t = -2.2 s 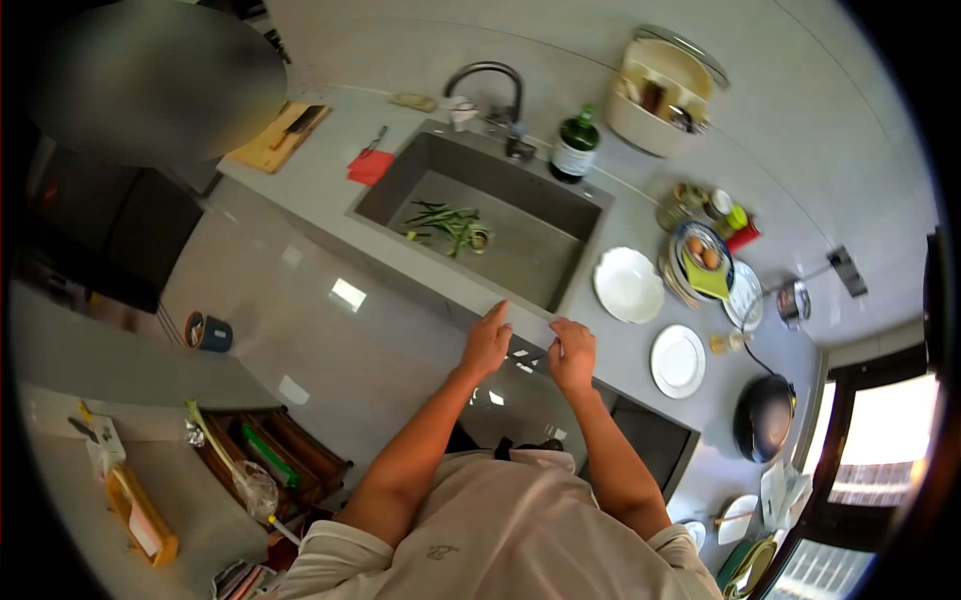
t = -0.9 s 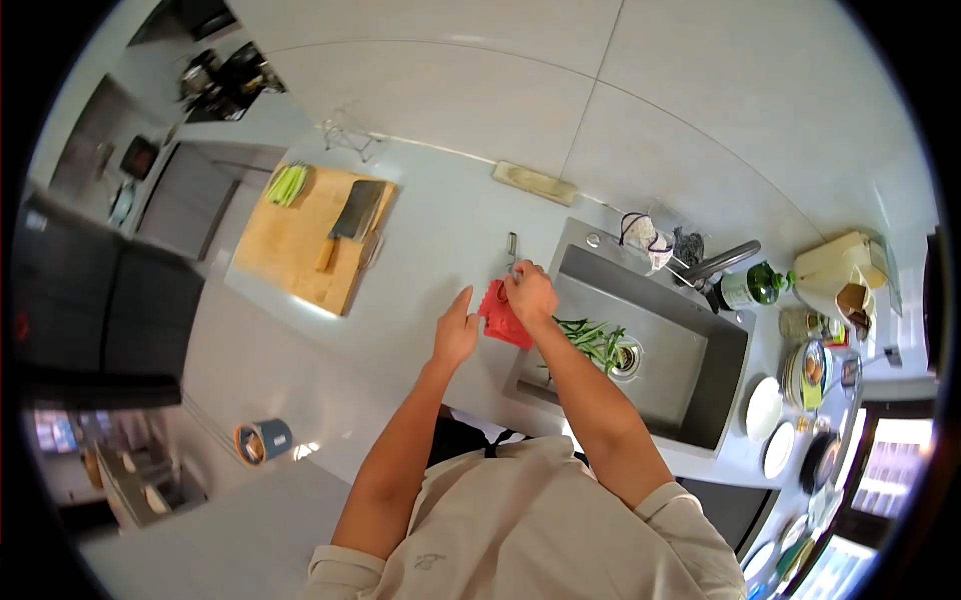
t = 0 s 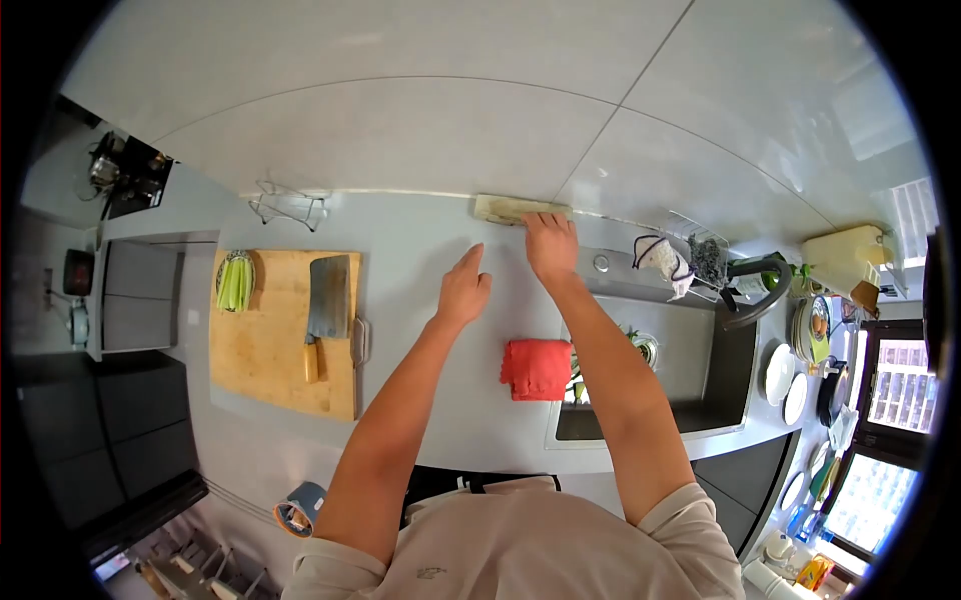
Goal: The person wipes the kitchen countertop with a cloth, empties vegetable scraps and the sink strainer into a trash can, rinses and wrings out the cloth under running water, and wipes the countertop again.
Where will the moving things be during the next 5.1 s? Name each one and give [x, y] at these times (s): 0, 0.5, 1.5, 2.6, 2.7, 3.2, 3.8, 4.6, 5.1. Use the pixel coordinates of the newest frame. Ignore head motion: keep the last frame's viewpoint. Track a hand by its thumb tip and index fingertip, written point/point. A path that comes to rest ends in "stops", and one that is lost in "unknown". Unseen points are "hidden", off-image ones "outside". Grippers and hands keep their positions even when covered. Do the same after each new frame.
red cloth: [536, 369] [536, 369] [536, 369] [514, 307] [538, 297] [446, 385] [478, 373] [527, 421] [526, 453]
metal peeler: [509, 243] [504, 211] [523, 211] stops
left hand: [481, 275]/[478, 245] [472, 281]/[466, 250] [325, 355]/[325, 324] [445, 372]/[452, 341] [449, 371]/[457, 340] [390, 378]/[390, 346] [392, 389]/[391, 359] [458, 414]/[468, 385] [449, 406]/[459, 381]
right hand: [531, 230]/[527, 219] [515, 216]/[511, 207] [383, 345]/[376, 336] [497, 313]/[503, 296] [522, 298]/[533, 283] [436, 400]/[429, 375] [459, 380]/[466, 359] [518, 422]/[532, 407] [510, 451]/[525, 437]

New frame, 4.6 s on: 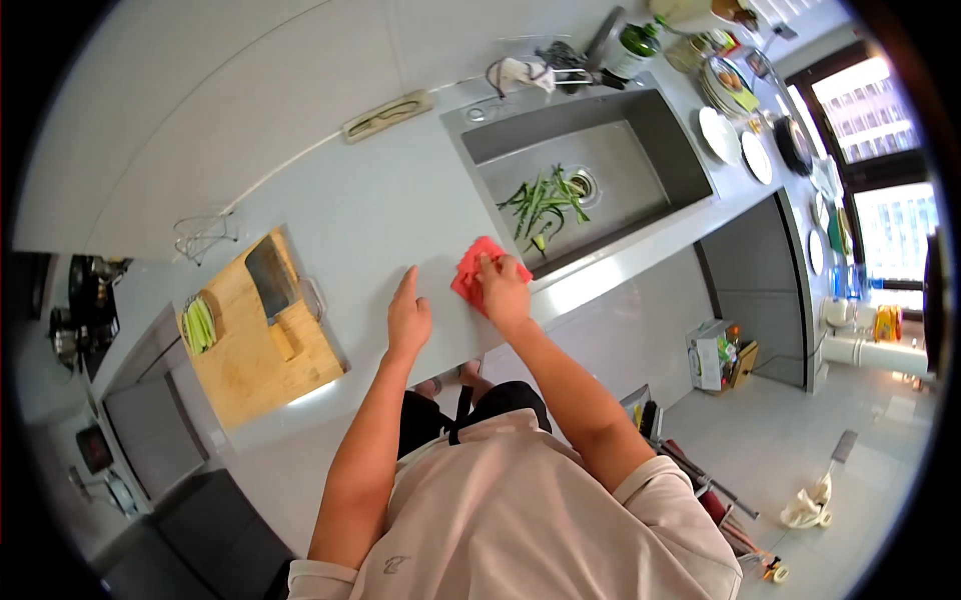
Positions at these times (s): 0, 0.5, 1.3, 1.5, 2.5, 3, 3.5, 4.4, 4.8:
red cloth: [486, 271] [503, 302] [410, 203] [415, 194] [415, 194] [412, 193] [361, 137] [390, 115] [414, 114]
metal peeler: [387, 115] [387, 115] [387, 115] [387, 115] [359, 187] stops
narrow beige tray: [387, 115] [387, 115] [387, 115] [387, 115] [355, 182] stops
left hand: [418, 299]/[412, 268] [410, 300]/[405, 272] [365, 246]/[357, 221] [360, 199]/[348, 180] [324, 222]/[316, 210] [332, 232]/[314, 211] [319, 201]/[305, 182] [328, 168]/[321, 152] [365, 150]/[365, 127]
right hand: [480, 278]/[484, 257] [491, 311]/[495, 287] [413, 216]/[408, 194] [408, 156]/[410, 132] [391, 189]/[404, 157] [424, 208]/[417, 186] [375, 151]/[362, 133] [393, 136]/[386, 127] [409, 133]/[403, 120]

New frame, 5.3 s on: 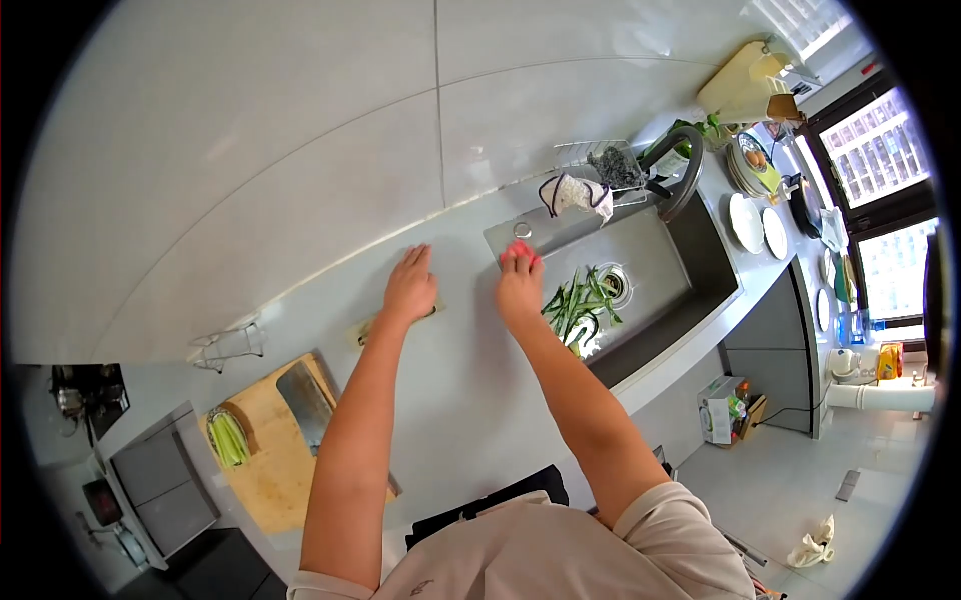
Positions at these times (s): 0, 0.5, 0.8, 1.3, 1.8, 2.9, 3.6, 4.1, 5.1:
red cloth: [520, 255] [453, 233] [503, 232] [385, 269] [480, 258] [505, 316] [505, 316] [495, 317] [403, 332]
metal peeler: [406, 316] [406, 316] [406, 316] [406, 316] [406, 316] [398, 276] [387, 255] stops
narrow beige tray: [395, 321] [395, 321] [395, 321] [395, 321] [395, 321] [397, 275] [386, 252] stops
left hand: [426, 274]/[425, 247] [420, 279]/[418, 251] [401, 280]/[395, 256] [363, 312]/[354, 290] [358, 320]/[350, 299] [362, 323]/[343, 303] [364, 303]/[337, 280] [407, 372]/[390, 339] [382, 395]/[366, 365]
right hand: [508, 278]/[512, 255] [450, 250]/[442, 229] [496, 251]/[495, 226] [394, 280]/[379, 267] [476, 267]/[471, 252] [450, 279]/[449, 249] [439, 267]/[438, 230] [494, 344]/[488, 326] [400, 358]/[390, 329]

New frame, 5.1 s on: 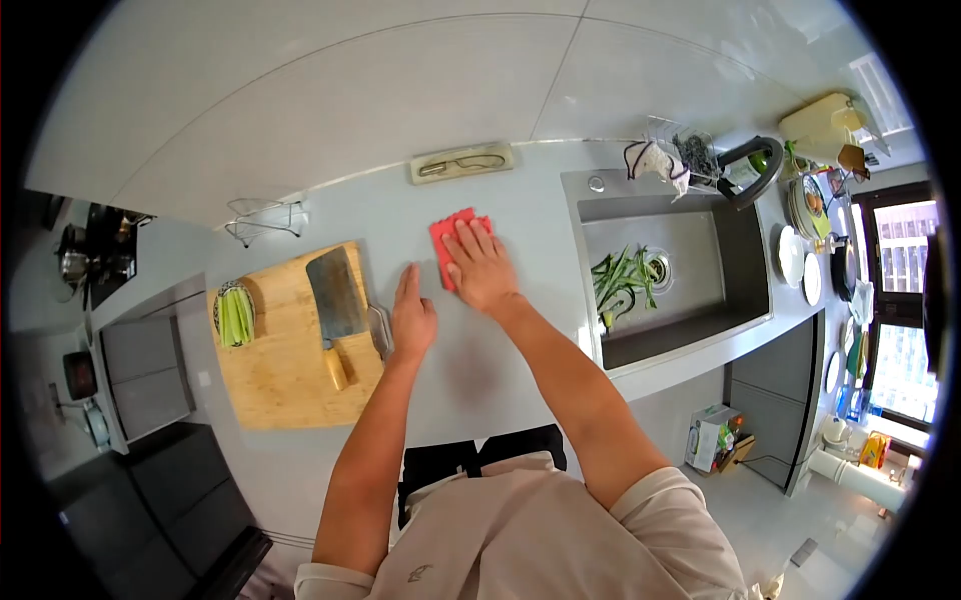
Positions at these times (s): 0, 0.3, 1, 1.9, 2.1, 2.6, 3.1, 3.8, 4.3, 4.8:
red cloth: [459, 243] [560, 262] [547, 369] [649, 375] [663, 375] [704, 365] [765, 338] [791, 315] [826, 337] [842, 346]
left hand: [419, 300]/[413, 265] [435, 306]/[430, 271] [491, 352]/[502, 321] [552, 402]/[570, 378] [585, 393]/[606, 370] [648, 371]/[668, 353] [716, 357]/[728, 338] [773, 323]/[781, 308] [810, 325]/[816, 317] [825, 328]/[830, 319]
right hand: [452, 266]/[449, 234] [544, 277]/[555, 248] [525, 395]/[536, 369] [628, 393]/[641, 374] [645, 392]/[659, 374] [688, 375]/[703, 363] [754, 349]/[762, 335] [785, 328]/[788, 314] [821, 345]/[828, 340] [837, 347]/[841, 346]

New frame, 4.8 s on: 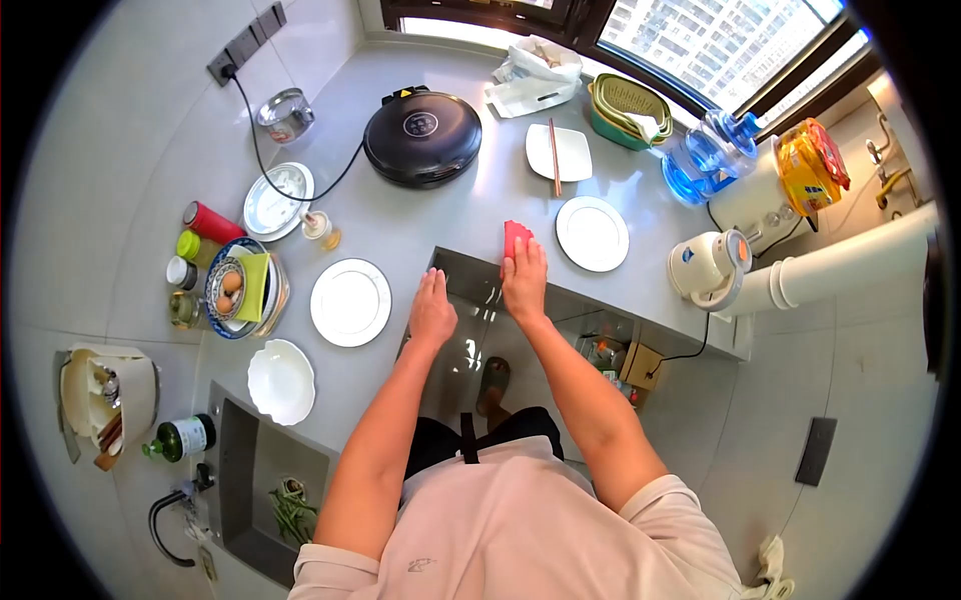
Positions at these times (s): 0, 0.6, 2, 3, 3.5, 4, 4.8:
red cloth: [517, 243] [484, 212] [390, 232] [400, 229] stops
round white plate: [350, 301] [350, 301] [350, 301] [350, 301] [348, 303] [380, 280] [496, 220]
left hand: [441, 300]/[438, 271] [430, 266]/[423, 240] [349, 272]/[331, 252] [323, 246]/[308, 226] [322, 329]/[308, 326] [344, 303]/[339, 299] [452, 235]/[441, 221]
right hand: [507, 261]/[517, 242] [475, 219]/[479, 198] [380, 237]/[373, 217] [359, 217]/[346, 199] [374, 262]/[369, 248] [410, 254]/[414, 236] [498, 206]/[501, 183]

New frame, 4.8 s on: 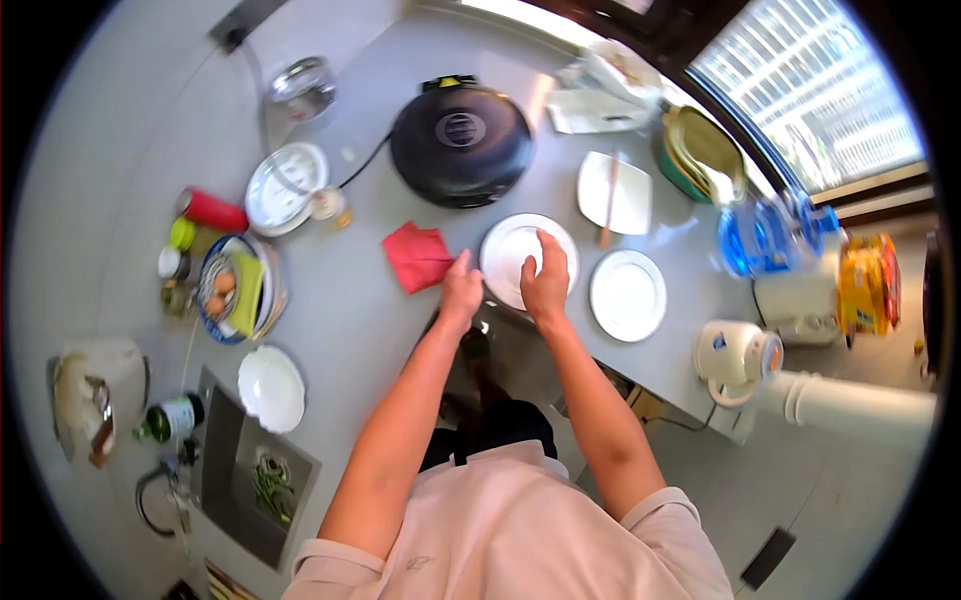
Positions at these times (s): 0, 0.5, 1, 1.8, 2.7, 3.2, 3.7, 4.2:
red cloth: [417, 256] [404, 241] [356, 294] [313, 330] [313, 330] [313, 330] [315, 328] [314, 414]
white scalloped bowl: [270, 388] [270, 388] [270, 388] [275, 388] [375, 275] [371, 260] stops
left hand: [474, 275]/[465, 251] [356, 332]/[344, 310] [339, 358]/[325, 338] [266, 426]/[266, 420] [324, 305]/[332, 295] [317, 323]/[315, 309] [298, 420]/[287, 406] [301, 450]/[289, 437]
right hand: [533, 257]/[542, 231] [385, 255]/[386, 233] [365, 315]/[349, 298] [278, 360]/[285, 358] [412, 255]/[411, 252] [391, 298]/[390, 286] [319, 343]/[305, 334] [324, 427]/[308, 415]

